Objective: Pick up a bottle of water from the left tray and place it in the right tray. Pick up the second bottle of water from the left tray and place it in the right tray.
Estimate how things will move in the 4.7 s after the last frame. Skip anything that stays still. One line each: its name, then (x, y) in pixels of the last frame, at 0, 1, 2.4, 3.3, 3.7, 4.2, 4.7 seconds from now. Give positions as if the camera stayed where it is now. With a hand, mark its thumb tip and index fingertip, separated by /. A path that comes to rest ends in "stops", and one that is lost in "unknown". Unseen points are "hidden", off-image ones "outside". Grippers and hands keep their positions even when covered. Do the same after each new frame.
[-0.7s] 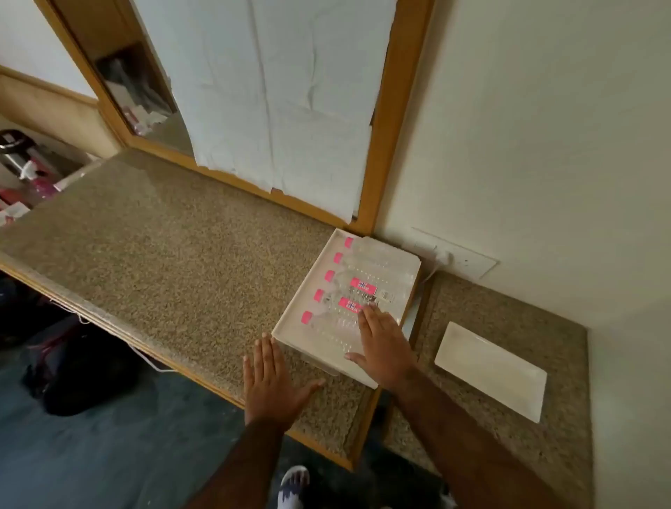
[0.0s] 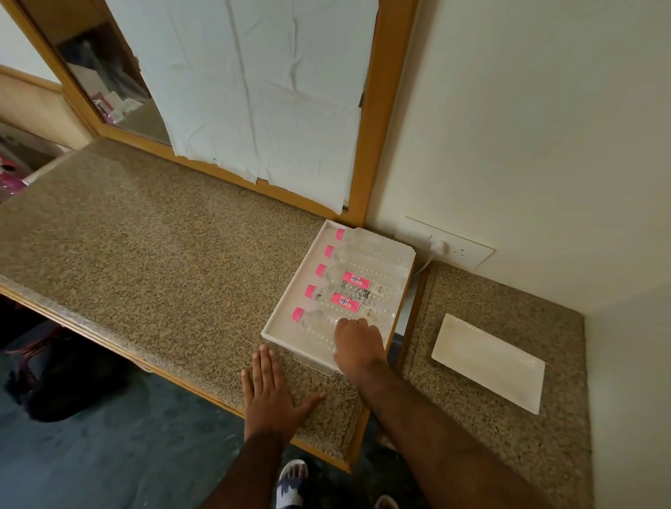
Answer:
clear water bottle with pink cap: (330, 327) (542, 313) (544, 370) stops
clear water bottle with pink cap: (346, 303) (346, 303) (346, 303) (346, 303) (346, 303) (340, 305) (377, 284)
left hand: (324, 390)/(269, 353) (405, 401)/(371, 339) (457, 442)/(427, 386) (331, 346)/(285, 299) (316, 400)/(266, 358) (315, 399)/(266, 359) (331, 355)/(287, 304)
right hand: (343, 348)/(345, 330) (522, 338)/(536, 313) (536, 403)/(559, 404) (361, 328)/(371, 292) (354, 331)/(364, 300) (351, 323)/(355, 307) (371, 303)/(383, 293)

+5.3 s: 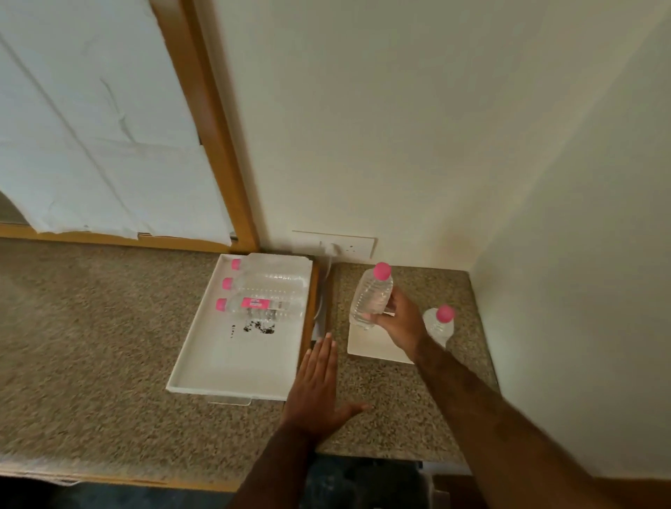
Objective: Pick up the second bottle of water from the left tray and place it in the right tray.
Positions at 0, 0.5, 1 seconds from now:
clear water bottle with pink cap: (371, 297) (377, 316) (378, 317)
left hand: (371, 403)/(333, 341) (383, 427)/(341, 369) (383, 434)/(344, 382)
right hand: (364, 322)/(374, 293) (374, 340)/(379, 313) (375, 340)/(377, 310)

